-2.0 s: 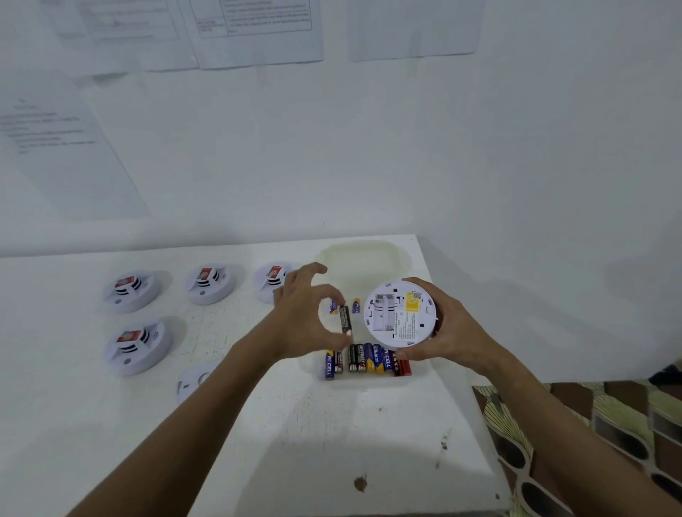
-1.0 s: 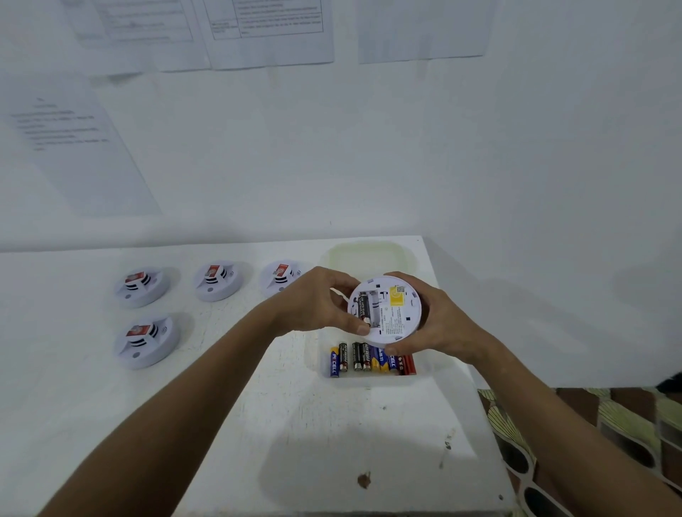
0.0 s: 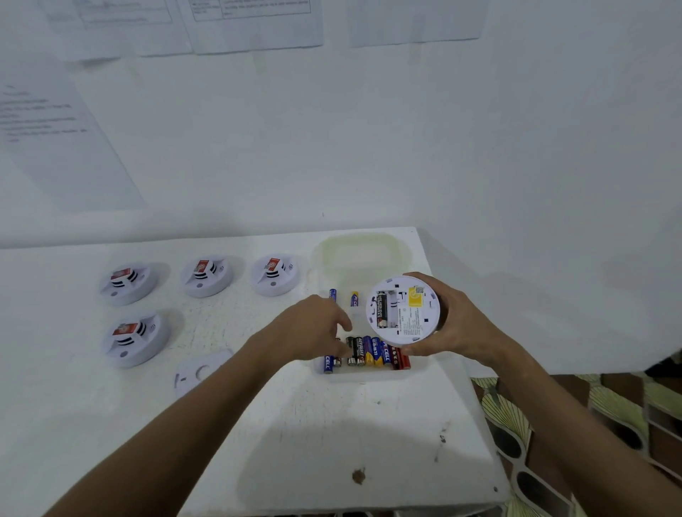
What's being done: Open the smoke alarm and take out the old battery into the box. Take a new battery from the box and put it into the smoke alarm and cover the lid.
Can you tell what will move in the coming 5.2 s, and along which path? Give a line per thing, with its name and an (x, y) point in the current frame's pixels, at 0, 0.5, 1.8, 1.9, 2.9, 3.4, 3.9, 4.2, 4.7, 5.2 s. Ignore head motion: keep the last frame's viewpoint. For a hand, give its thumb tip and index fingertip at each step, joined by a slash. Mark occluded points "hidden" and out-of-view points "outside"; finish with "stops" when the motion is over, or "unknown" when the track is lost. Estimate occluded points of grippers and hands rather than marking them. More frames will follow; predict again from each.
white round smoke alarm: (403, 310) (405, 314) (404, 312) (404, 312) (366, 311) (365, 305) (339, 301) (288, 307) (234, 330) (247, 322)
black AA battery: (382, 309) (384, 312) (384, 310) (383, 311) (343, 315) (345, 306) (319, 306) (265, 308) (213, 332) (225, 323)
black AA battery: (352, 351) (352, 348) (347, 349) (348, 351) (348, 291) (352, 305) (325, 302) (268, 307) (205, 331) (217, 324)
white smoke alarm cover plate: (200, 373) (200, 373) (200, 373) (200, 373) (200, 373) (200, 373) (200, 373) (200, 373) (194, 373) (176, 356)
left hand: (353, 347)/(352, 325) (351, 360)/(345, 331) (349, 358)/(347, 333) (350, 360)/(349, 331) (346, 282)/(351, 271) (352, 343)/(358, 277) (323, 335)/(327, 290) (252, 335)/(252, 273) (191, 398)/(186, 365) (176, 383)/(173, 353)
right hand: (407, 353)/(399, 285) (408, 355)/(401, 287) (407, 354)/(400, 287) (407, 354)/(400, 287) (368, 353)/(361, 283) (370, 347)/(359, 278) (344, 341)/(334, 277) (296, 347)/(282, 281) (243, 374)/(232, 301) (247, 367)/(244, 296)

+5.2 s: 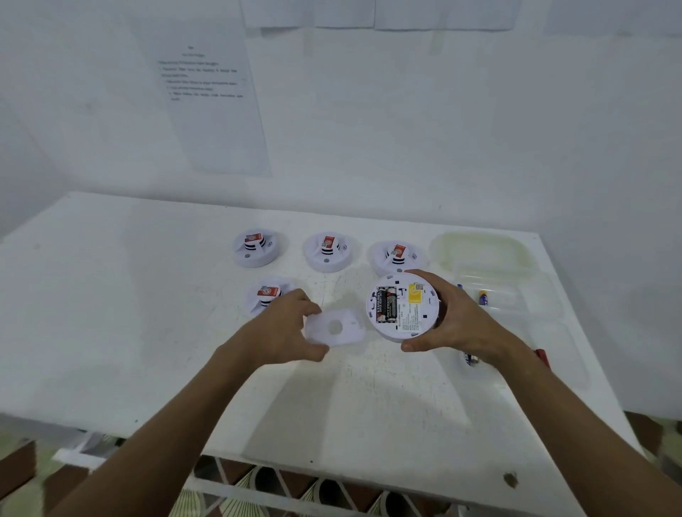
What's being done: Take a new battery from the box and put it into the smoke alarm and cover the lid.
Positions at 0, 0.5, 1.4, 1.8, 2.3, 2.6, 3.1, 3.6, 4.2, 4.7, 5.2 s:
white round smoke alarm: (404, 307) (404, 294) (406, 290) (400, 291) (402, 291) (413, 278) (396, 283) (397, 286) (402, 279) (400, 283) (392, 291)
white smoke alarm cover plate: (335, 327) (388, 276) (408, 280) (402, 283) (404, 282) (415, 271) (402, 276) (410, 282) hidden hidden hidden
left hand: (329, 352)/(319, 323) (370, 304)/(373, 265) (406, 299)/(402, 260) (393, 308)/(395, 269) (387, 309)/(396, 267) (392, 302)/(390, 245) (381, 309)/(393, 250) (385, 296)/(387, 243) (386, 305)/(391, 251) (386, 313)/(394, 247) (384, 316)/(394, 258)
right hand: (406, 351)/(399, 281) (403, 335)/(399, 266) (405, 327)/(403, 261) (401, 325)/(397, 261) (407, 327)/(397, 262) (416, 318)/(410, 252) (398, 326)/(402, 248) (393, 324)/(393, 245) (404, 321)/(405, 249) (399, 325)/(397, 247) (392, 331)/(392, 259)

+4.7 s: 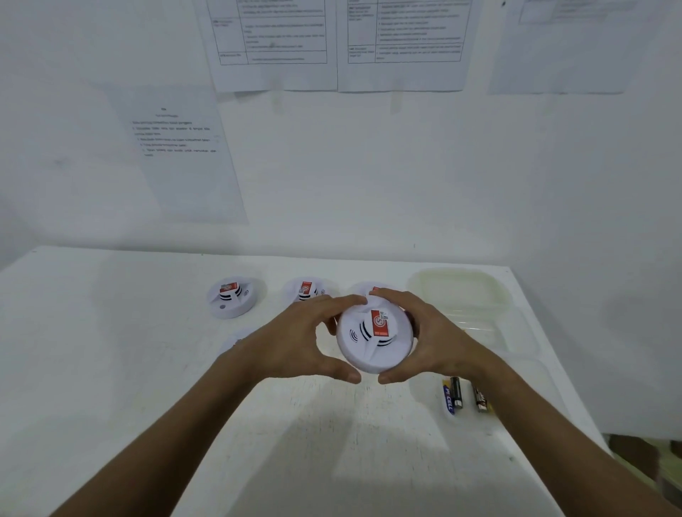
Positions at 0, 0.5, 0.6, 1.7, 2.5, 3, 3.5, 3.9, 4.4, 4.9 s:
white round smoke alarm: (375, 334) (367, 341) (366, 343) (363, 342) (341, 343) (337, 339) stops
left hand: (362, 368)/(366, 298) (361, 372)/(368, 308) (356, 374)/(365, 310) (354, 374)/(362, 313) (337, 374)/(340, 325) (336, 372)/(340, 315) (334, 369)/(341, 312) (336, 368)/(340, 310) (332, 367)/(335, 305) (331, 368)/(335, 316)
right hand: (377, 378)/(371, 295) (370, 386)/(367, 307) (372, 386)/(369, 308) (367, 383)/(368, 309) (349, 381)/(351, 317) (346, 379)/(349, 314) stops

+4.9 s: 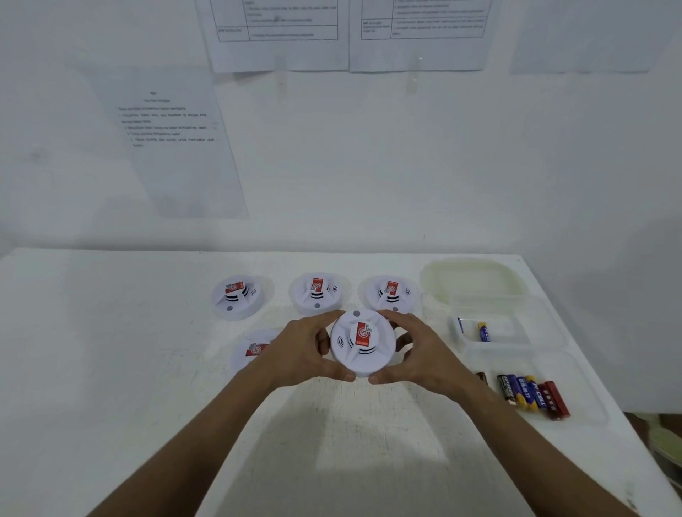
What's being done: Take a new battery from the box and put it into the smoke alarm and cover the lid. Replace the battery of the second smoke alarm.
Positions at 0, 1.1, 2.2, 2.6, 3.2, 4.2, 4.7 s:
white round smoke alarm: (362, 341) (358, 350) (362, 368) stops
white round smoke alarm: (254, 350) (254, 350) (260, 347) (323, 331) (378, 315) (393, 325) (386, 312)
white smoke alarm cover plate: hidden hidden hidden hidden (376, 311) (390, 321) (387, 308)
left hand: (358, 371)/(357, 315) (345, 373)/(342, 330) (249, 375)/(253, 325) (311, 353)/(317, 297) (366, 358)/(371, 293) (373, 358)/(372, 278) (373, 349)/(368, 281)
right hand: (368, 379)/(372, 313) (361, 378)/(372, 323) (264, 384)/(267, 308) (328, 367)/(318, 288) (386, 361)/(383, 289) (392, 372)/(387, 288) (393, 357)/(394, 288)

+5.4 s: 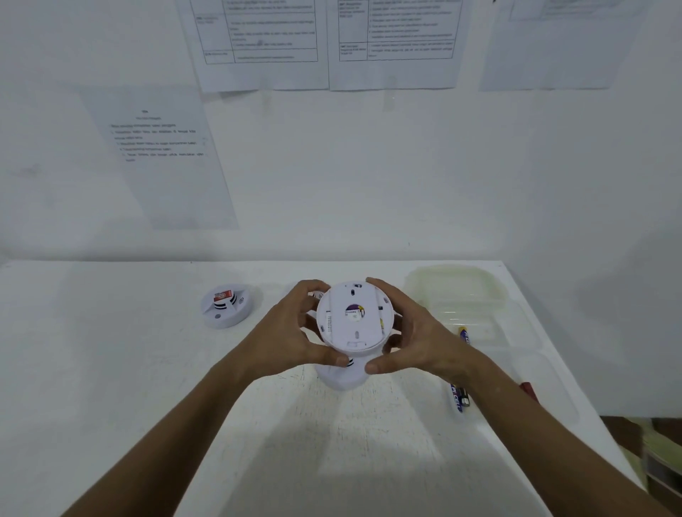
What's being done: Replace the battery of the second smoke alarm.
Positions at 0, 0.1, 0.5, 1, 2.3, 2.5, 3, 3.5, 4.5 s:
white round smoke alarm: (355, 318) (357, 319) (350, 314) (355, 318) (358, 329) (357, 331) (333, 342) (324, 350) (443, 340)
white smoke alarm cover plate: (355, 313) (357, 315) (350, 309) (354, 314) (355, 323) (340, 316) (262, 376) (258, 403) hidden
black AA battery with white lettering: hidden hidden hidden hidden hidden hidden (310, 344) (300, 352) (421, 337)
left hand: (349, 361)/(336, 294) (351, 365)/(346, 290) (333, 352)/(319, 305) (348, 357)/(348, 293) (356, 353)/(333, 312) (343, 347)/(314, 308) (265, 405)/(241, 383) (261, 424)/(242, 408) (424, 357)/(424, 323)
right hand: (368, 367)/(362, 284) (367, 365)/(362, 285) (376, 340)/(366, 289) (360, 361)/(356, 287) (359, 370)/(354, 301) (354, 375)/(349, 302) (340, 392)/(327, 320) (331, 399)/(317, 325) (443, 389)/(442, 309)

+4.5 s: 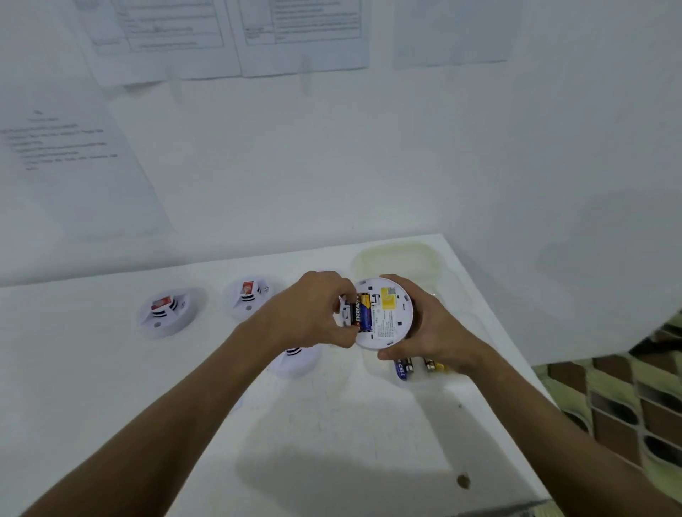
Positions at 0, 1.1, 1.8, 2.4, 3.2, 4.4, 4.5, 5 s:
white round smoke alarm: (378, 313) (370, 313) (366, 314) (363, 314) (423, 284) (459, 283) (458, 283) (449, 284)
black AA battery with white lettering: (356, 313) (349, 312) (345, 314) (341, 312) (400, 278) hidden hidden hidden
left hand: (359, 332)/(358, 300) (357, 332)/(356, 293) (351, 331)/(350, 296) (347, 329)/(343, 256) (401, 282)/(400, 235) (451, 283)/(452, 235) (444, 286)/(446, 242) (436, 288)/(439, 251)
right hand: (381, 359)/(375, 284) (368, 353)/(367, 281) (364, 353)/(363, 284) (361, 354)/(360, 287) (416, 326)/(420, 260) (462, 323)/(451, 259) (459, 323)/(449, 259) (451, 323)/(440, 258)

